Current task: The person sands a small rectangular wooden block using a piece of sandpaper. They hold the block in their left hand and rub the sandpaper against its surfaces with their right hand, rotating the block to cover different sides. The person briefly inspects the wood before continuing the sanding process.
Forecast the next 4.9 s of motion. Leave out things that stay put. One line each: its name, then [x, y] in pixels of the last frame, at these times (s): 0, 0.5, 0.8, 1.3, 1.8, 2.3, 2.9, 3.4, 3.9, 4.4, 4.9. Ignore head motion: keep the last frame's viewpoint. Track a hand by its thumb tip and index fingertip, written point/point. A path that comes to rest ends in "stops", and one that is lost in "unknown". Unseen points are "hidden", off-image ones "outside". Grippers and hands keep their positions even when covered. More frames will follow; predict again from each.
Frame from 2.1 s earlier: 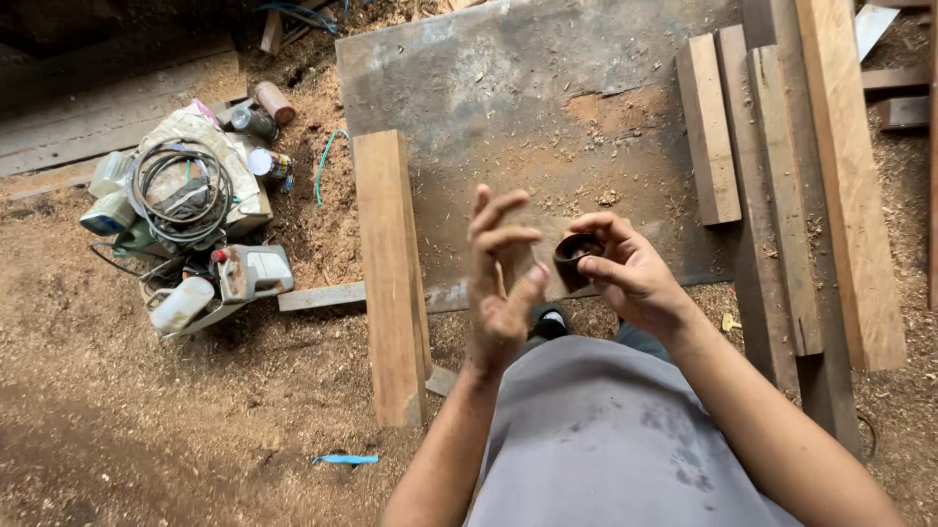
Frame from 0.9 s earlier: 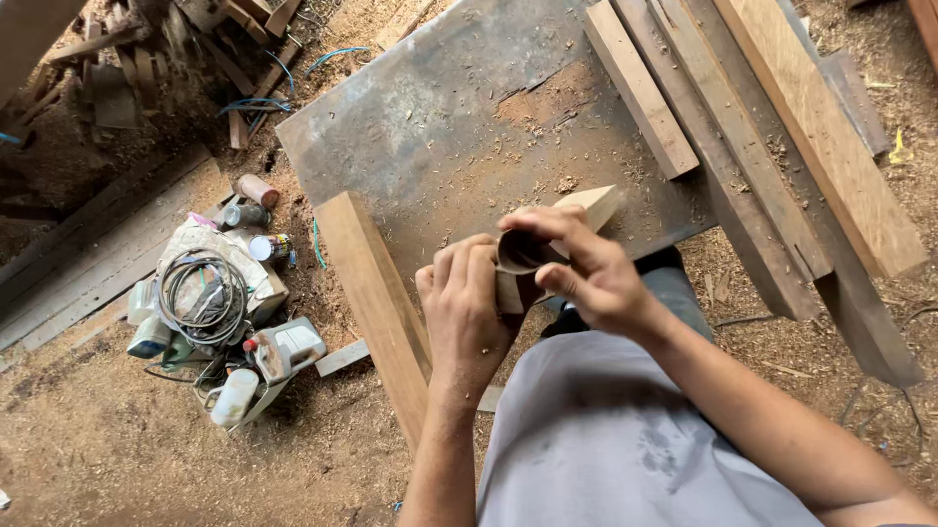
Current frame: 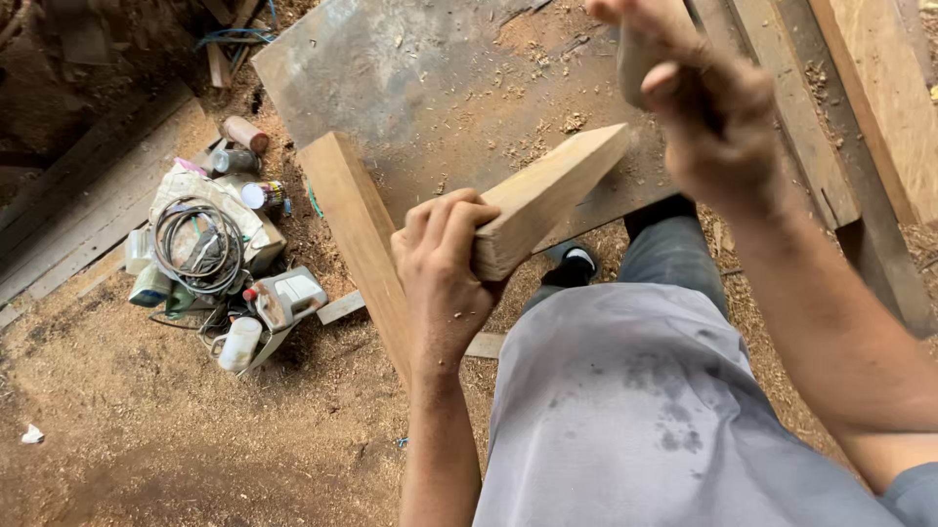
rectangular wooden block: [550, 195] [551, 180] [543, 196] [539, 203] [614, 149] [606, 154] [583, 165] [493, 240] [470, 246] [485, 266] [489, 245]
dark brown sandpaper piece: [652, 62] [515, 199] [544, 193] [537, 205] [585, 191] [575, 202] [556, 222] [533, 227] [504, 236] [503, 238] [482, 269]
left hand: [512, 241]/[493, 210] [501, 250]/[486, 216] [504, 255]/[483, 217] [533, 272]/[489, 229] [563, 253]/[522, 211] [558, 243]/[489, 203] [523, 237]/[449, 188] [487, 298]/[434, 252] [490, 282]/[434, 212] [500, 302]/[448, 282] [492, 272]/[447, 259]
right hand: [640, 94]/[620, 11] [537, 217]/[502, 181] [543, 194]/[513, 166] [530, 235]/[492, 178] [577, 214]/[539, 167] [567, 254]/[550, 174] [561, 244]/[542, 200] [551, 259]/[533, 231] [521, 257]/[481, 214] [501, 237]/[470, 216] [520, 280]/[470, 252]

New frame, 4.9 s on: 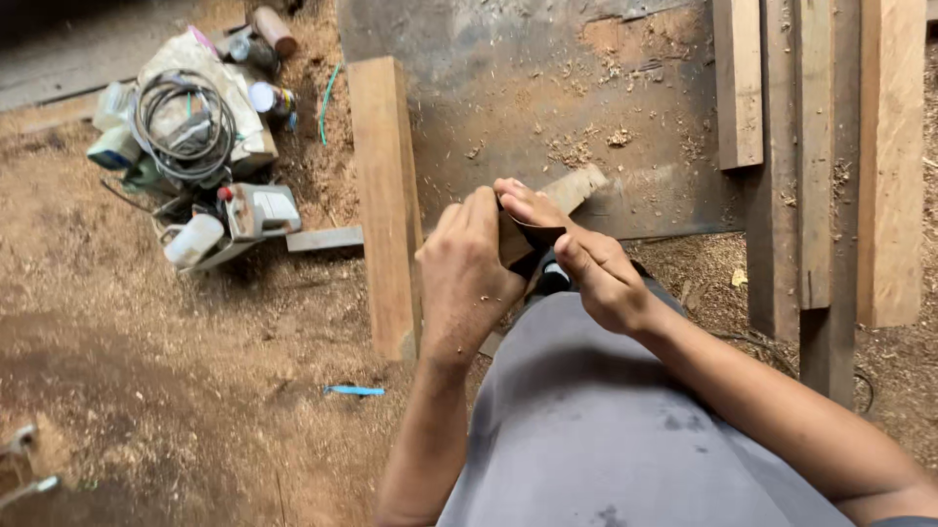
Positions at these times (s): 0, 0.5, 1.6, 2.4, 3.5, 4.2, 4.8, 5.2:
rectangular wooden block: [545, 211] [529, 224] [555, 221] [556, 167] [706, 165] [700, 170] [676, 196] [665, 200]
dark brown sandpaper piece: [533, 230] [561, 217] [578, 214] [588, 156] [598, 199] [667, 169] [652, 196] [646, 200]
left hand: [535, 238]/[502, 210] [534, 243]/[522, 195] [572, 225]/[541, 199] [560, 166]/[544, 113] [560, 208]/[550, 197] [598, 228]/[598, 170] [572, 240]/[587, 180] [605, 249]/[609, 174]
right hand: [571, 249]/[523, 212] [571, 229]/[556, 194] [593, 221]/[589, 206] [608, 173]/[611, 170] [590, 221]/[582, 205] [654, 184]/[651, 180] [663, 208]/[654, 204] [656, 216]/[650, 210]

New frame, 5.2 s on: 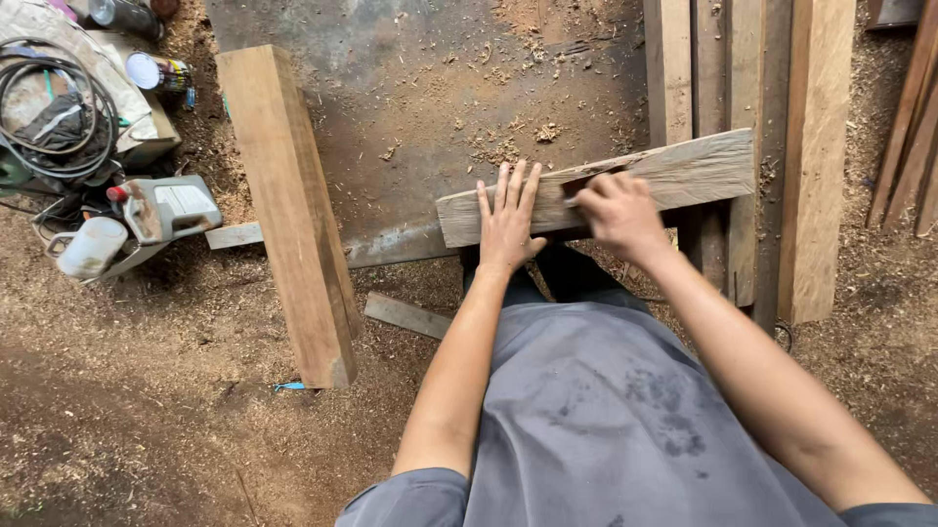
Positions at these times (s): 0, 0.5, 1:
dark brown sandpaper piece: [577, 189] [658, 176] [682, 187]
right hand: [588, 208]/[582, 201] [642, 199]/[637, 198] [656, 211]/[651, 207]

